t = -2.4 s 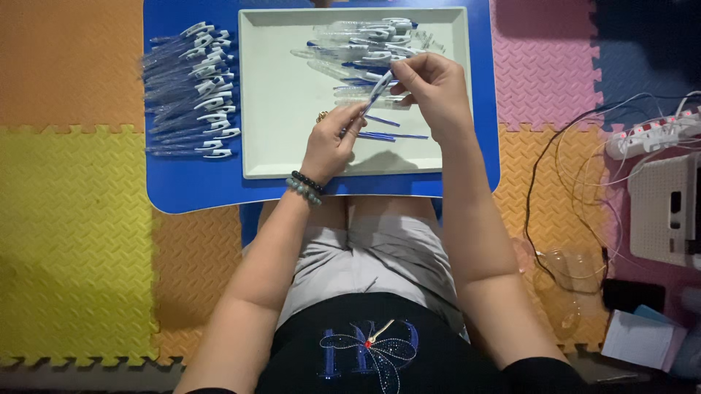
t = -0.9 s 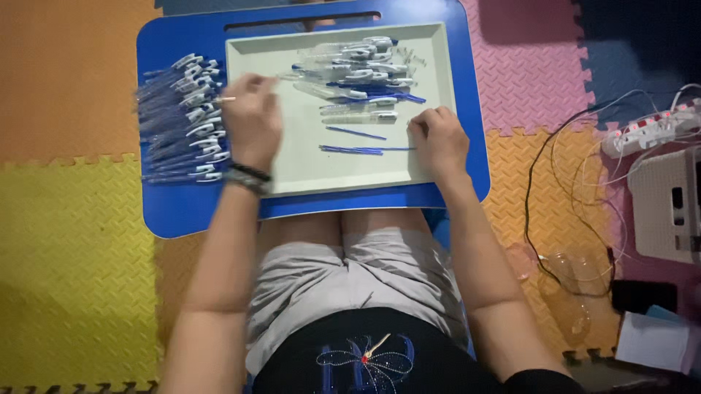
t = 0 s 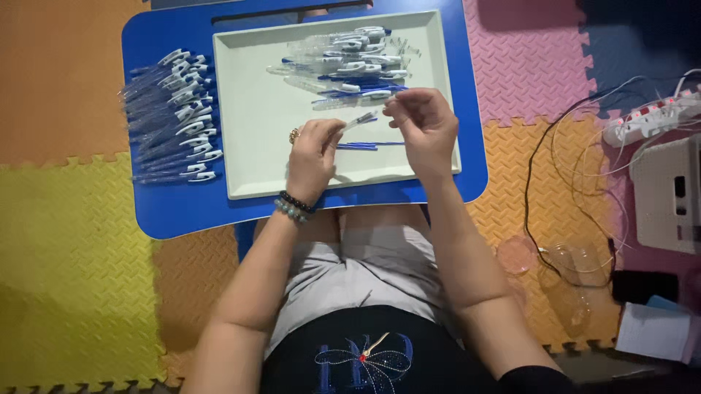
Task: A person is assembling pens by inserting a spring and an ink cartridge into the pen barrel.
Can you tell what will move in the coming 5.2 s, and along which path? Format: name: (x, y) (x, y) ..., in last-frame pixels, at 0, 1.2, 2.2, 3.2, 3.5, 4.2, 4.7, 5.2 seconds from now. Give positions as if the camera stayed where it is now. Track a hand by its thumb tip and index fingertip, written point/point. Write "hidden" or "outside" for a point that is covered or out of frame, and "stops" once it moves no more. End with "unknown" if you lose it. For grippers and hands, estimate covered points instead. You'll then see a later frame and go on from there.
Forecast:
clear pen barrel with white clip: (350, 124) (336, 115) (346, 122) (346, 122) (343, 119) (325, 105) (330, 112) (338, 118)
blue ink cartridge: (379, 143) (375, 143) (414, 90) (372, 103) hidden hidden hidden hidden
left hand: (342, 131)/(346, 124) (328, 127)/(330, 117) (336, 134)/(339, 126) (338, 135)/(341, 125) (333, 134)/(335, 124) (328, 133)/(322, 109) (327, 132)/(329, 117) (332, 133)/(334, 118)
right hand: (390, 103)/(398, 96) (406, 145)/(406, 135) (452, 72)/(462, 73) (390, 87)/(393, 85) (405, 76)/(403, 77) (388, 92)/(386, 92) (388, 94)/(384, 85) (390, 87)/(392, 89)

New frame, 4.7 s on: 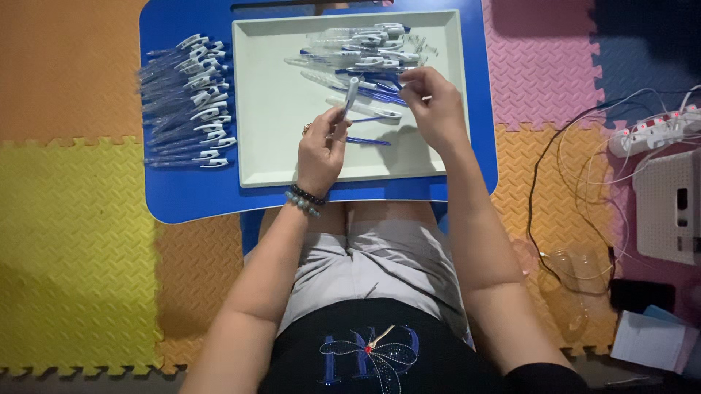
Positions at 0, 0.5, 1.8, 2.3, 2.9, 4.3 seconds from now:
clear pen barrel with white clip: (346, 105) (355, 111) (361, 118) stops
blue pen plunger cap: hidden (411, 79) (393, 95) (393, 92) (393, 75) (386, 88)
left hand: (342, 125)/(344, 110) (347, 126)/(350, 111) (356, 133)/(357, 119) stops
right hand: (404, 91)/(400, 81) (410, 82)/(412, 85) (400, 82)/(410, 86) (401, 78)/(404, 73) (391, 80)/(394, 69) (392, 72)/(398, 69)

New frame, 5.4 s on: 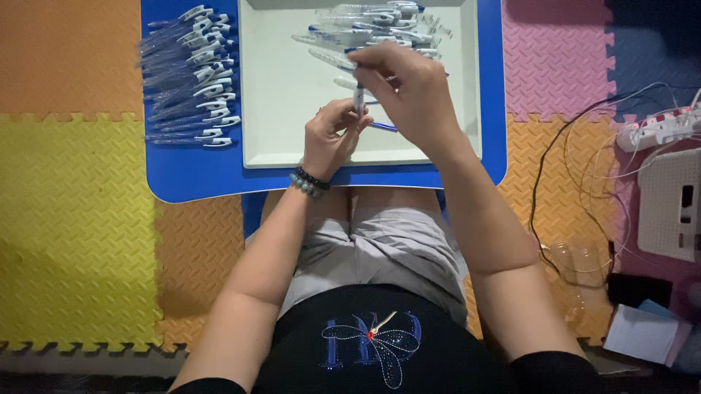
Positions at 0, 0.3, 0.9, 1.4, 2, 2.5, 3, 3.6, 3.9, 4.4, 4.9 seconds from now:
clear pen barrel with white clip: (359, 102) (369, 94) (371, 97) (372, 98) (369, 96) (371, 96) (203, 43) hidden hidden hidden hidden
clear pen barrel with white clip: (346, 84) (346, 84) (346, 84) (346, 84) (346, 84) (346, 84) (346, 84) (346, 84) (346, 84) (374, 88) (381, 84)
blue pen plunger cap: (358, 72) (388, 64) (393, 67) (393, 67) (393, 69) (394, 71) (237, 25) hidden hidden hidden hidden
left hand: (368, 118)/(364, 108) (369, 116)/(369, 100) (367, 116)/(370, 100) (367, 117)/(370, 99) (362, 114)/(366, 100) (363, 113)/(365, 100) (196, 53)/(201, 40) (190, 57)/(176, 40) (300, 66)/(308, 63) (345, 101)/(357, 98) (358, 100)/(364, 88)
right hand: (360, 70)/(352, 59) (391, 47)/(395, 45) (399, 49)/(407, 49) (394, 55)/(407, 55) (394, 70)/(393, 67) (397, 71)/(394, 70) (442, 84)/(438, 81) (439, 95)/(437, 90) (444, 83)/(439, 83) (437, 57)/(437, 57) (441, 71)/(442, 64)

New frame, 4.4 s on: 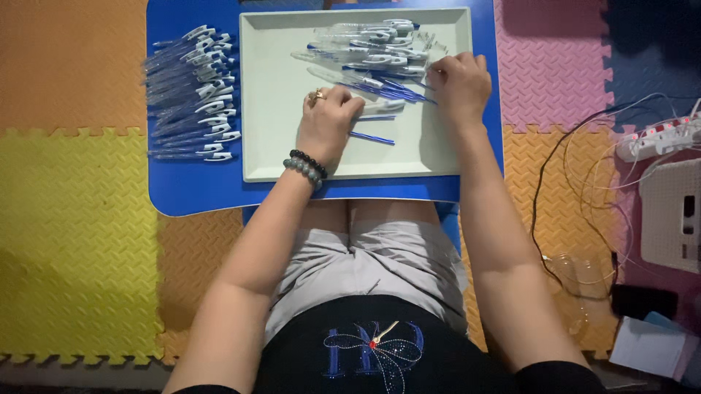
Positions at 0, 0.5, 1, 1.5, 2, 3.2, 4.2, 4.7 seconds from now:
clear pen barrel with white clip: (367, 107) (373, 104) (366, 109) (363, 107) (355, 105) (351, 101) (361, 108) (321, 102)
small metal spring: hidden (433, 84) (425, 88) (411, 90) (371, 99) (405, 86) (380, 93) hidden
left hand: (344, 114)/(355, 112) (355, 114)/(361, 102) (345, 119)/(354, 107) (343, 116)/(351, 105) (360, 121)/(354, 106) (343, 113)/(347, 95) (351, 117)/(361, 96) (319, 112)/(322, 99)
right hand: (434, 71)/(434, 71) (436, 86)/(438, 78) (433, 84)/(432, 85) (416, 85)/(420, 95) (373, 102)/(376, 105) (414, 78)/(413, 84) (383, 90)/(379, 85) (382, 107)/(382, 105)

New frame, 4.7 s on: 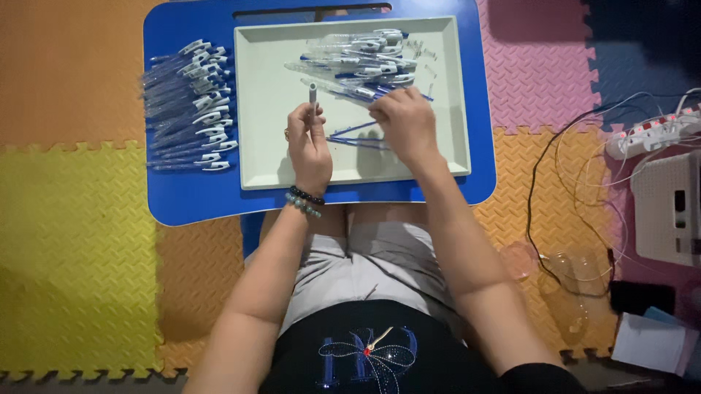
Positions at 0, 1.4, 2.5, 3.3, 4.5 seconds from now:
clear pen barrel with white clip: (312, 107) (352, 123) (339, 107) (344, 113) (354, 117)
blue ink cartridge: (356, 127) (399, 94) hidden hidden hidden
left hand: (312, 118)/(315, 106) (351, 131)/(353, 120) (342, 123)/(336, 111) (343, 124)/(341, 113) (350, 128)/(347, 120)
right hand: (375, 112)/(374, 110) (433, 70)/(446, 72) (386, 82)/(389, 86) (382, 111)/(386, 72) (388, 87)/(397, 76)

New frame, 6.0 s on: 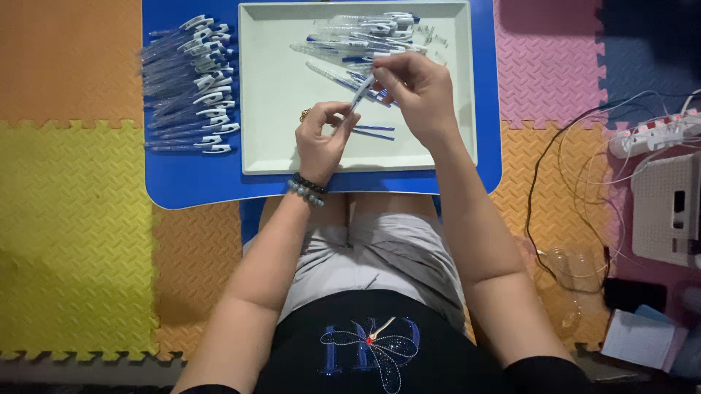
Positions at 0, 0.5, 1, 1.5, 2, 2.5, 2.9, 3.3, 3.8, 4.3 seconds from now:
clear pen barrel with white clip: (355, 101) (355, 103) (354, 99) (183, 73) hidden hidden hidden hidden hidden hidden
clear pen barrel with white clip: (337, 77) (337, 77) (337, 77) (337, 77) (337, 77) (337, 77) (337, 77) (349, 79) (343, 85) (358, 95)
left hand: (356, 114)/(349, 108) (353, 114)/(350, 107) (348, 109)/(349, 97) (169, 88)/(176, 83) (195, 51)/(189, 30) (206, 58)/(198, 25) (311, 105)/(321, 96) (338, 87)/(349, 69) (325, 90)/(334, 85) (346, 104)/(352, 92)
right hand: (377, 73)/(375, 67) (380, 78)/(379, 77) (390, 75)/(389, 55) (423, 81)/(419, 77) (423, 83)/(418, 80) (417, 93)/(414, 91) (380, 96)/(381, 94) (359, 115)/(355, 123) (369, 121)/(371, 118) (390, 102)/(387, 98)

